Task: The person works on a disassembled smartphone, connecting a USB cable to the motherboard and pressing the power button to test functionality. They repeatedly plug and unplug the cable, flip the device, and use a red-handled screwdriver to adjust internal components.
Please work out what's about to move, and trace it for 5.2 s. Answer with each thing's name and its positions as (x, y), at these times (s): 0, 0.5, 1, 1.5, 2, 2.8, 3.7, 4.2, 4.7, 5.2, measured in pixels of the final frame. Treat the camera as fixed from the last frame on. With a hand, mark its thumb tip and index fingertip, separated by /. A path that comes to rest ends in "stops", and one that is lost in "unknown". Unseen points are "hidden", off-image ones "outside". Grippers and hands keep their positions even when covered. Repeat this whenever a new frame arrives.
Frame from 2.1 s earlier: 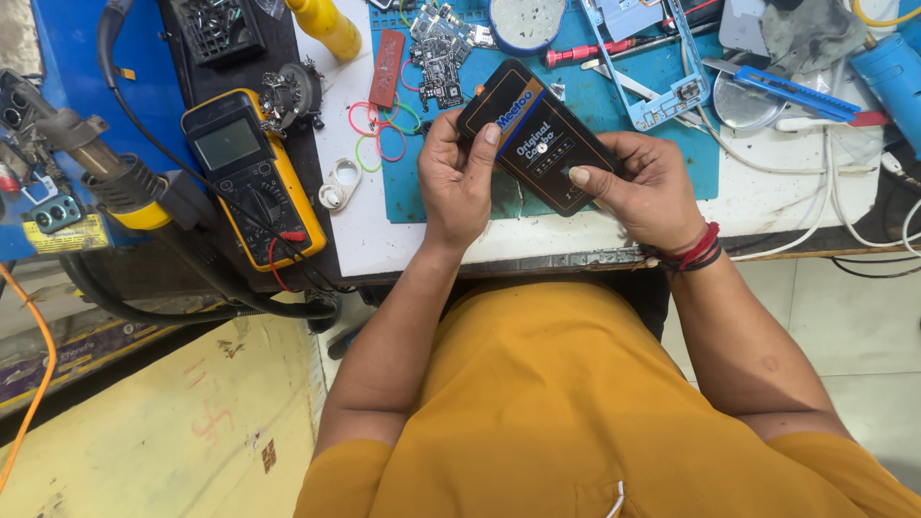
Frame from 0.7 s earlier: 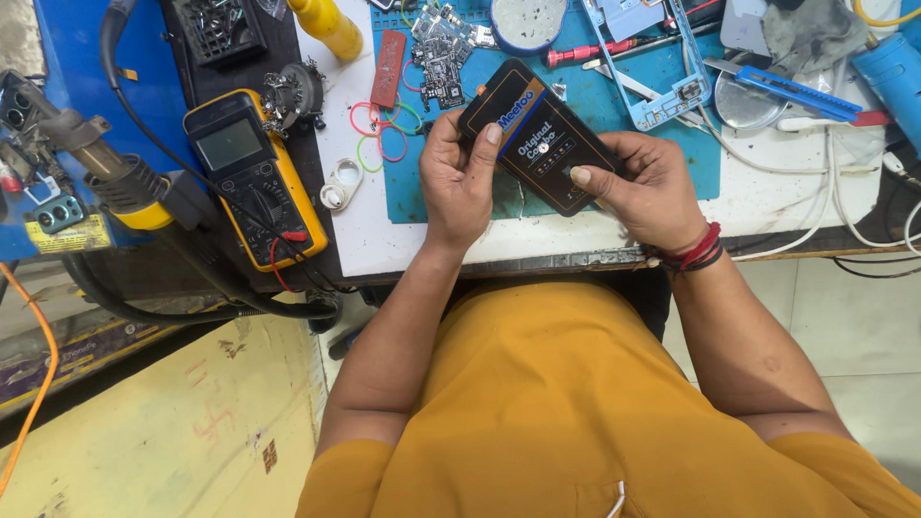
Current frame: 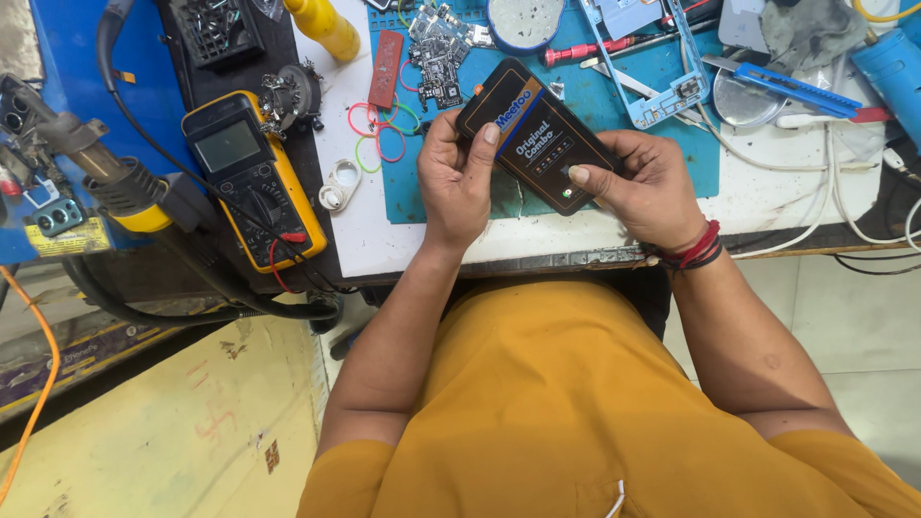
disassembled smartphone: (537, 137) (536, 137) (537, 136) (542, 185) (552, 172) (534, 178) (556, 180) stops
left hand: (489, 130)/(490, 115) (489, 130)/(491, 113) (491, 130)/(491, 115) (466, 197)/(494, 166) (503, 220)/(499, 151) (539, 212)/(509, 149) stops
right hand: (577, 174)/(570, 152) (589, 164)/(575, 156) (585, 166)/(574, 153) (600, 197)/(587, 176) (582, 210)/(589, 184) (544, 173)/(538, 142) (535, 138)/(534, 111) (541, 139)/(539, 118) (575, 135)/(569, 118) (600, 134)/(600, 119)

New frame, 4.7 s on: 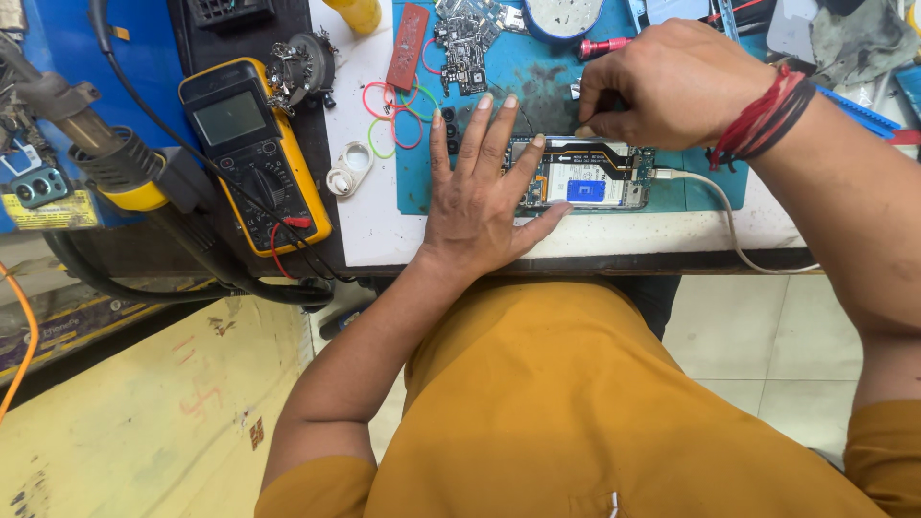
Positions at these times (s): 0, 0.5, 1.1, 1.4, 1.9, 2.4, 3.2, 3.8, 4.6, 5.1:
disassembled smartphone: (580, 174) (579, 173) (579, 172) (572, 174) (572, 171) (558, 173) (544, 176) (538, 174) (575, 163) (574, 169)
light blue phone frame: (688, 14) (688, 14) (688, 14) (688, 14) (688, 14) (688, 14) (688, 14) (688, 14) (686, 41) (697, 72)
left hand: (564, 206)/(536, 142) (562, 204)/(534, 144) (564, 205)/(536, 141) (562, 205)/(534, 142) (559, 205)/(533, 140) (559, 205)/(533, 140) (558, 210)/(532, 142) (561, 207)/(523, 146) (564, 205)/(522, 142) (553, 206)/(512, 125)
right hand: (602, 132)/(597, 113) (629, 133)/(629, 117) (634, 163)/(622, 146) (628, 159)/(621, 149) (611, 150)/(607, 145) (587, 148)/(592, 148) (563, 147)/(562, 145) (550, 149)/(556, 141) (650, 115)/(744, 33) (682, 140)/(770, 68)

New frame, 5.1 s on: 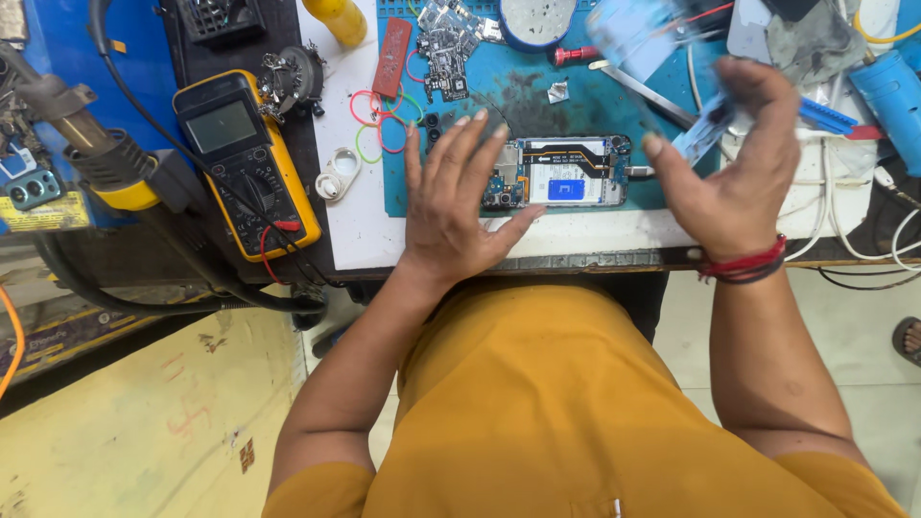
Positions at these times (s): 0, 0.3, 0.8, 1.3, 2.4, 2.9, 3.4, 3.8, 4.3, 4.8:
light blue phone frame: (665, 79) (578, 145) (561, 181) (549, 176) (541, 171) (550, 171) (556, 172) (542, 174) (563, 164) (551, 159)
left hand: (539, 209)/(497, 133) (514, 197)/(472, 131) (513, 227)/(498, 127) (519, 226)/(505, 129) (525, 220)/(505, 140) (517, 214)/(504, 141) (509, 214)/(507, 142) (520, 227)/(506, 144) (533, 214)/(507, 136) (515, 179)/(529, 148)
right hand: (656, 143)/(731, 74) (635, 169)/(613, 168) (621, 146)/(600, 173) (580, 180)/(598, 154) (522, 183)/(548, 101) (541, 220)/(527, 190) (517, 246)/(531, 214) (544, 224)/(560, 159) (563, 203)/(561, 162) (573, 165)/(563, 135)

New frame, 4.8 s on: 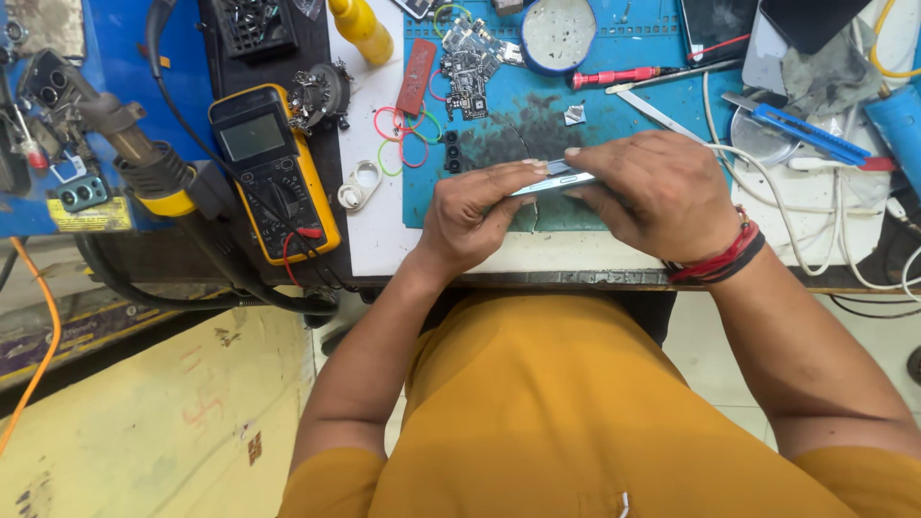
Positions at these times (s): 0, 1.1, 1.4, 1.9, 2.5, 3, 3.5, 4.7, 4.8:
disassembled smartphone: (564, 178) (569, 155) (572, 162) (573, 167) (577, 169) (576, 169) (576, 170) (548, 149) (534, 137)
white USB cable: (770, 187) (770, 187) (770, 187) (770, 187) (770, 187) (770, 187) (770, 187) (634, 238) (759, 269)
left hand: (526, 198)/(541, 171) (555, 159)/(555, 120) (554, 170)/(559, 136) (555, 168)/(560, 143) (559, 165)/(562, 142) (558, 165)/(560, 142) (558, 164)/(562, 142) (522, 145)/(516, 109) (504, 129)/(498, 99)
right hand: (582, 188)/(573, 161) (607, 150)/(616, 131) (609, 161)/(626, 142) (607, 166)/(621, 143) (609, 162)/(618, 145) (608, 163)/(618, 144) (607, 163)/(619, 145) (619, 180)/(635, 142) (607, 200)/(612, 173)

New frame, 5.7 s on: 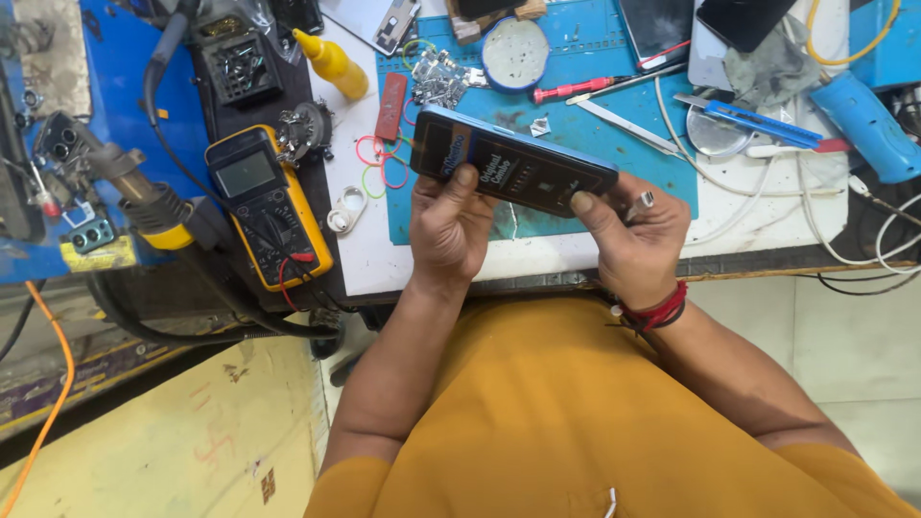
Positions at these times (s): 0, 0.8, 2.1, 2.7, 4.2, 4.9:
disassembled smartphone: (514, 163) (526, 186) (597, 168) (622, 163) (554, 183) (570, 193)
light blue phone frame: (518, 138) (535, 163) (598, 147) (620, 150) (555, 172) (576, 189)
white USB cable: (643, 204) (623, 235) (687, 182) (708, 180) (655, 231) (618, 242)
left hand: (466, 168)/(456, 132) (501, 196)/(498, 165) (553, 200)/(545, 145) (559, 206)/(558, 169) (472, 185)/(460, 122) (533, 215)/(545, 150)
right hand: (579, 199)/(582, 168) (570, 222)/(584, 181) (607, 187)/(613, 155) (636, 175)/(635, 164) (587, 214)/(596, 193) (588, 206)/(592, 183)

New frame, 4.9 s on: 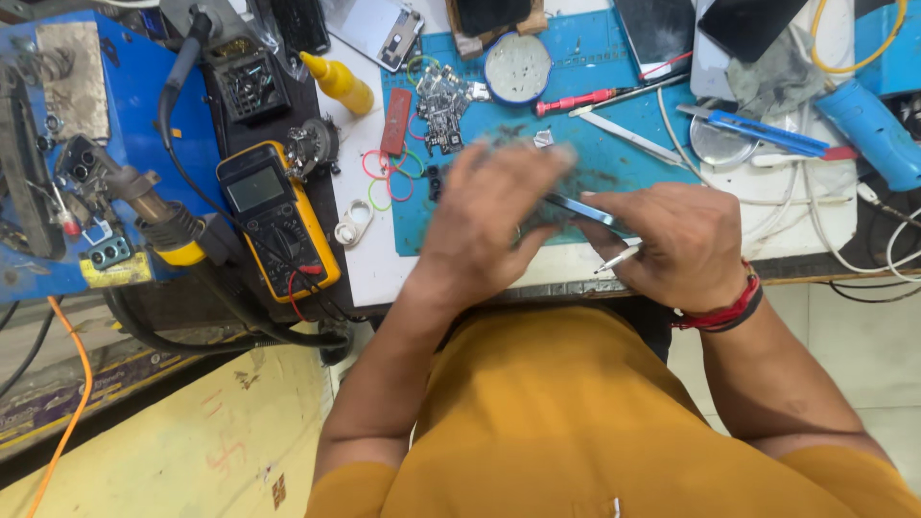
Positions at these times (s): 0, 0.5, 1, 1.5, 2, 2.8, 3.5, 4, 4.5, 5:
disassembled smartphone: (573, 213) (579, 235) (588, 244) (543, 223) (503, 212) (446, 194) (513, 226) (511, 221) stops
light blue phone frame: (578, 209) (579, 231) (588, 241) (539, 219) (499, 210) (441, 194) (511, 226) stops
white USB cable: (622, 259) (639, 269) (646, 269) (649, 253) (592, 237) (617, 171) (620, 200) stops
red-handled screwdriver: (578, 101) (578, 101) (578, 101) (578, 101) (578, 101) (578, 101) (576, 116) (582, 90) (664, 63) (630, 22)
left hand: (538, 235)/(547, 174) (565, 249)/(582, 215) (560, 252)/(584, 224) (539, 247)/(592, 212) (532, 237)/(565, 203) (510, 200)/(521, 154) (590, 271)/(572, 203) stops
right hand: (591, 225)/(594, 204) (601, 232)/(595, 213) (605, 242)/(608, 222) (657, 244)/(668, 227) (612, 249)/(604, 244) (659, 184)/(672, 165) (607, 122)/(595, 114) (601, 101)/(604, 88) (640, 73)/(641, 74) (611, 27)/(614, 43)

